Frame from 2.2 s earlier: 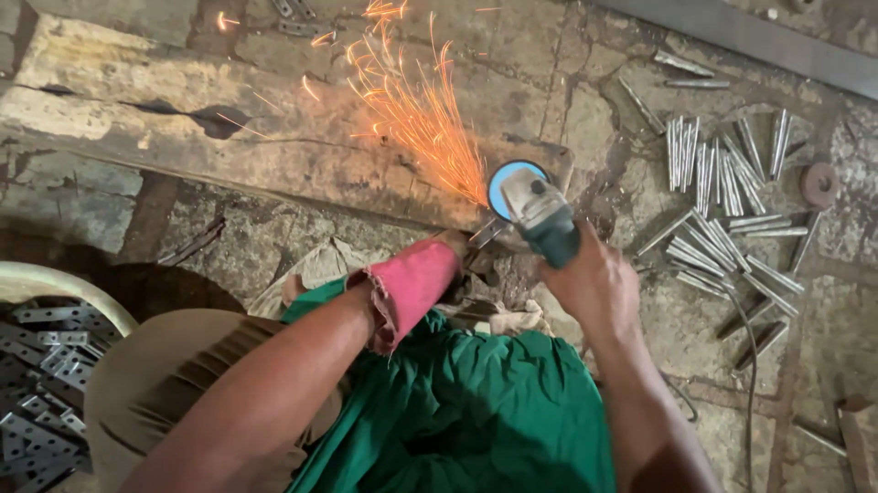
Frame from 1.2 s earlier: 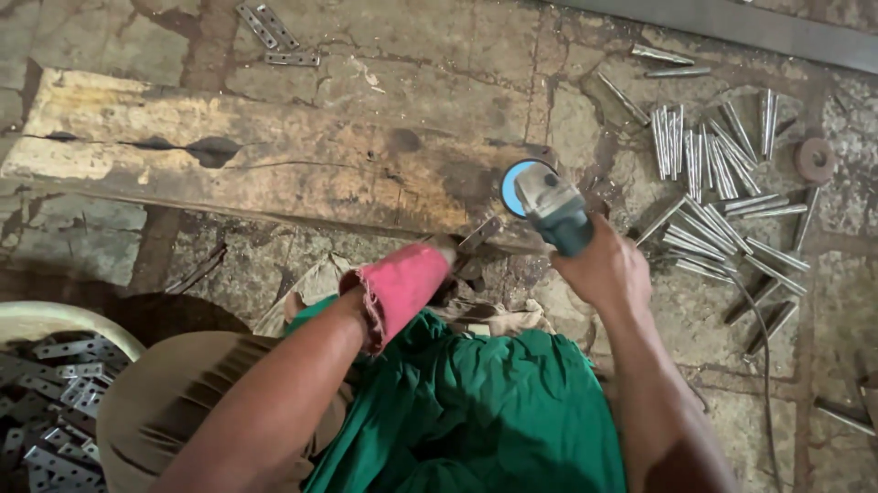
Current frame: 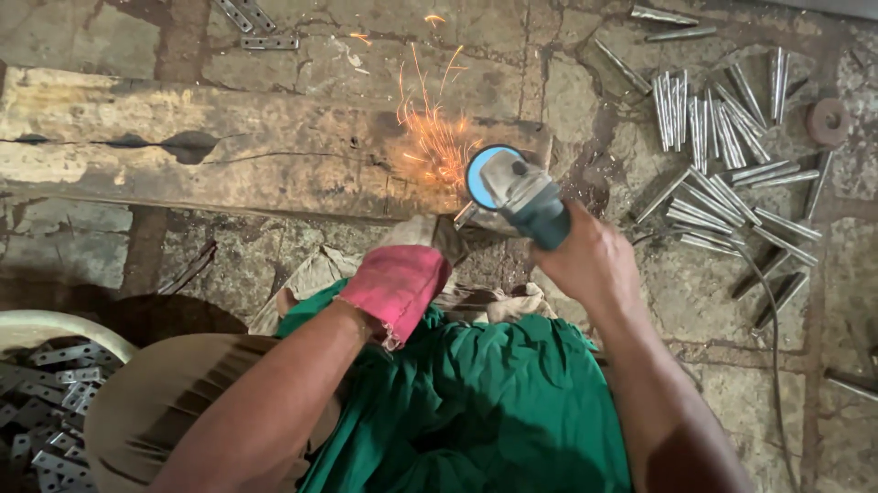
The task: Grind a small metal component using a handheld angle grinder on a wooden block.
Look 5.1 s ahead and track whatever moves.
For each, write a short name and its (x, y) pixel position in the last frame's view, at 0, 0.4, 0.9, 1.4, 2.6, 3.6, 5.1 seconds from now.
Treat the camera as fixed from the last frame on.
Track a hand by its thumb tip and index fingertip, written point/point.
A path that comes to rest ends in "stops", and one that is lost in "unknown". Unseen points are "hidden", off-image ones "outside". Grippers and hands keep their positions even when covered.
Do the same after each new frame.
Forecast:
teal angle grinder with blue disc: (530, 204) (531, 198) (574, 193) (575, 198) (535, 215) (510, 218) (561, 215)
small metal hinge plate with holes: (465, 214) (465, 210) (466, 206) (468, 221) (469, 231) (461, 232) (461, 224)
left hand: (432, 278)/(436, 273) (430, 254)/(428, 262) (451, 236)/(435, 253) (449, 239)/(447, 252) (413, 287)/(421, 272) (402, 315)/(415, 293) (366, 346)/(397, 281)
right hand: (532, 254)/(566, 208) (534, 243)/(568, 198) (566, 240)/(603, 194) (568, 246)/(604, 200) (543, 265)/(574, 217) (524, 267)/(549, 218) (559, 266)/(592, 222)

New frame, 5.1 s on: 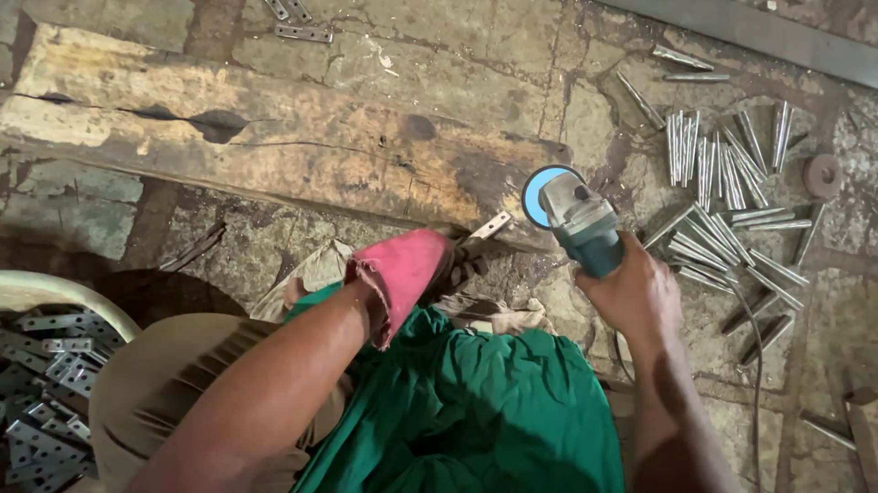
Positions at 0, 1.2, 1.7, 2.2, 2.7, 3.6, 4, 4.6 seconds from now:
teal angle grinder with blue disc: (583, 229) (543, 232) (571, 220) (571, 222) (585, 228) (554, 219) (543, 231) (558, 222)
left hand: (386, 339)/(420, 278) (420, 270)/(424, 261) (417, 261)/(423, 256) (437, 252)/(429, 247) (465, 243)/(465, 247) (452, 246)/(453, 234) (451, 249)/(451, 244) (470, 237)/(467, 228)
right hand: (577, 278)/(612, 239) (547, 281)/(584, 229) (566, 270)/(606, 219) (570, 271)/(602, 221) (579, 277)/(619, 227) (560, 270)/(589, 227) (555, 279)/(580, 231) (560, 272)/(593, 228)

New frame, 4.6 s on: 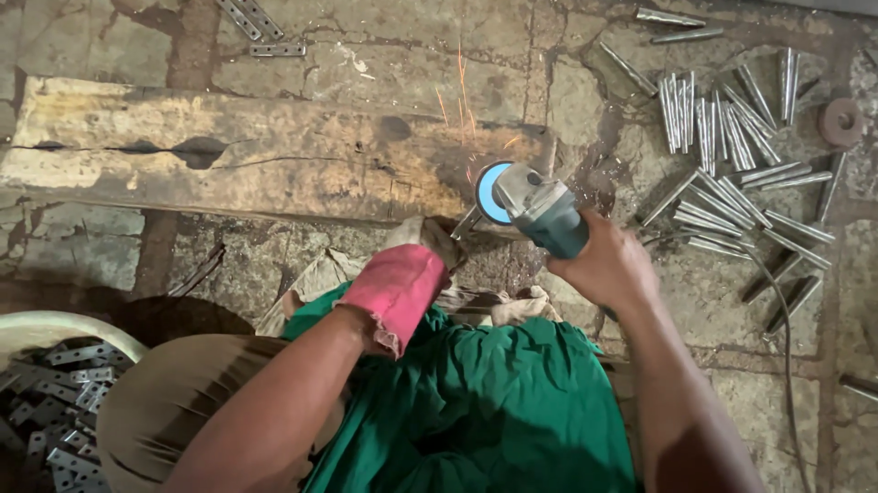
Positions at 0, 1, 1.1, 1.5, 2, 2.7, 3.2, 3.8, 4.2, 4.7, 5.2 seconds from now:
teal angle grinder with blue disc: (545, 214) (560, 230) (565, 230) (552, 227) (554, 235) (650, 189) (675, 184) (750, 179) (742, 166) (663, 168) (554, 200)
small metal hinge plate with holes: (464, 223) (464, 222) (466, 226) (458, 224) (456, 227) (455, 182) (477, 197) (479, 207) (471, 212) (463, 217) (477, 221)
left hand: (456, 239)/(453, 230) (437, 270)/(429, 289) (438, 272)/(425, 290) (425, 287)/(421, 289) (422, 292)/(421, 288) (377, 239)/(376, 231) (426, 164)/(445, 122) (414, 163)/(435, 125) (368, 137)/(403, 110) (341, 180)/(355, 155) (333, 244)/(336, 224)
right hand: (551, 264)/(583, 216) (561, 275)/(582, 244) (565, 274)/(587, 241) (558, 275)/(574, 240) (556, 281)/(569, 238) (617, 231)/(646, 208) (638, 220)/(665, 191) (698, 202)/(701, 181) (694, 188)/(697, 176) (626, 207)/(667, 181) (555, 253)/(593, 196)

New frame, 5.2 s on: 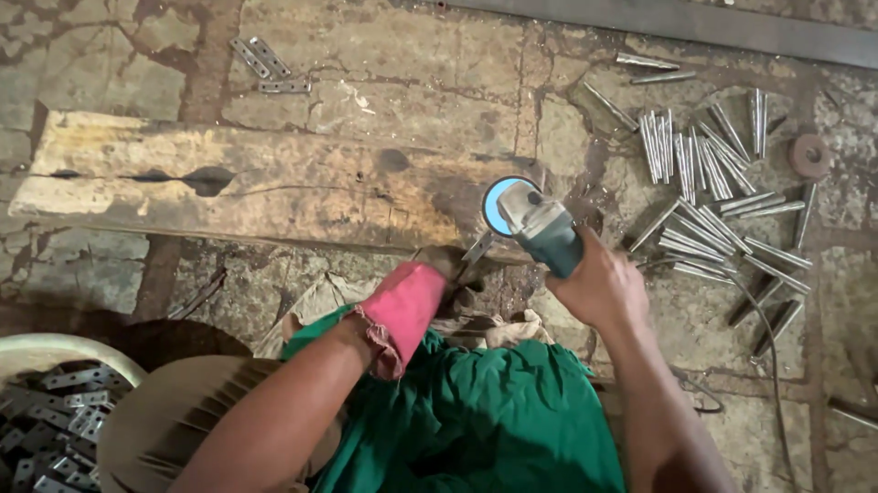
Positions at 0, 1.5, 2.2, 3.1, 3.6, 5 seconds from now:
teal angle grinder with blue disc: (546, 231) (528, 240) (510, 247) (538, 237) stops
left hand: (339, 273)/(342, 254) (367, 319)/(365, 311) (414, 303)/(415, 301) (438, 293)/(433, 301) (446, 293)/(437, 309) (440, 300)/(441, 305)
right hand: (548, 282)/(583, 228) (542, 284)/(566, 256) (522, 290)/(547, 250) (544, 282)/(568, 240) (545, 288)/(567, 245) (544, 290)/(574, 245)

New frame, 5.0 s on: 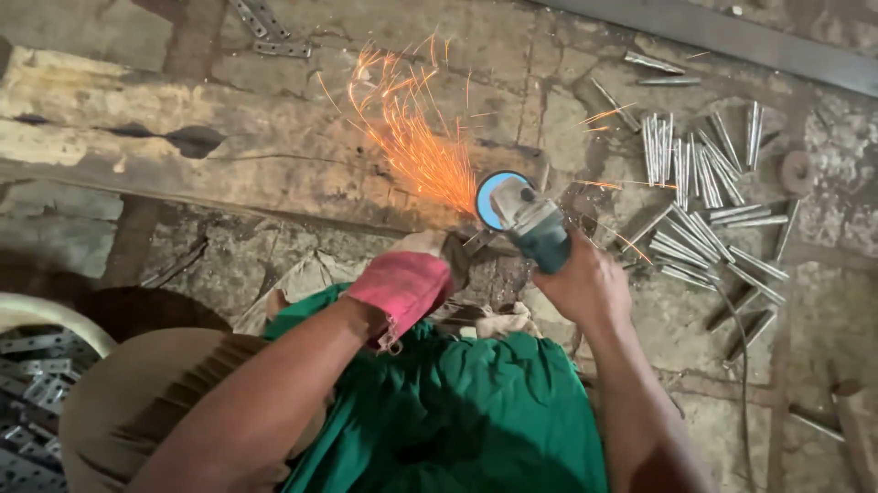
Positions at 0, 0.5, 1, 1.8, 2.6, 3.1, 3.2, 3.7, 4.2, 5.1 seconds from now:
small metal hinge plate with holes: (476, 242) (470, 240) (472, 235) (462, 238) (466, 235) stops
left hand: (429, 276)/(429, 281) (427, 285)/(425, 287) (432, 283)/(426, 285) (417, 279)/(424, 279) (417, 279)/(424, 273) (403, 266)/(400, 272) (406, 259)/(402, 264) (410, 270)/(409, 274) (415, 270)/(410, 276) (422, 264)/(425, 275)

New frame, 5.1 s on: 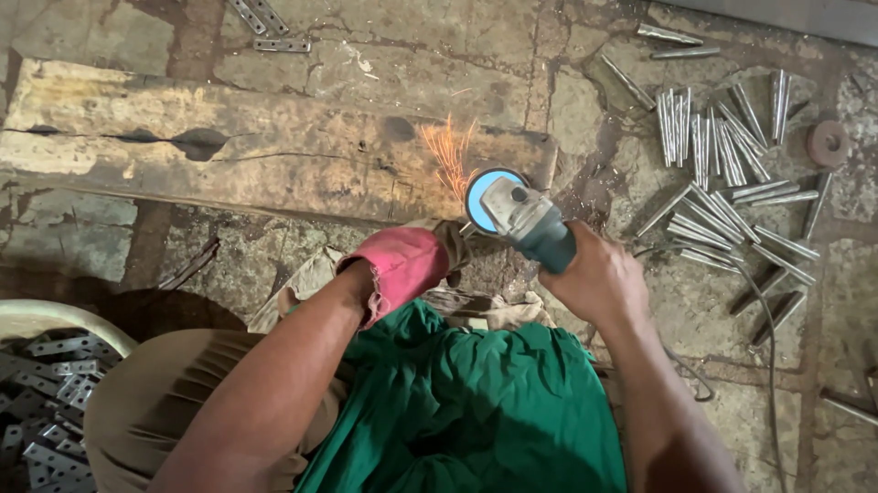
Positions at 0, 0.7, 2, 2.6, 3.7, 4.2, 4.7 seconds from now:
teal angle grinder with blue disc: (532, 225) (549, 216) (555, 216) (542, 222) (551, 222) (535, 227) (528, 218)
left hand: (430, 264)/(434, 276) (404, 263)/(405, 274) (451, 230)/(441, 213) (440, 216)/(448, 213) (424, 239)/(419, 242) (427, 225)/(419, 230) (441, 230)/(431, 226)
right hand: (544, 275)/(566, 225) (554, 268)/(587, 217) (559, 269)/(591, 218) (546, 273)/(578, 224) (560, 274)/(586, 224) (547, 274)/(570, 226) (540, 267)/(564, 219)

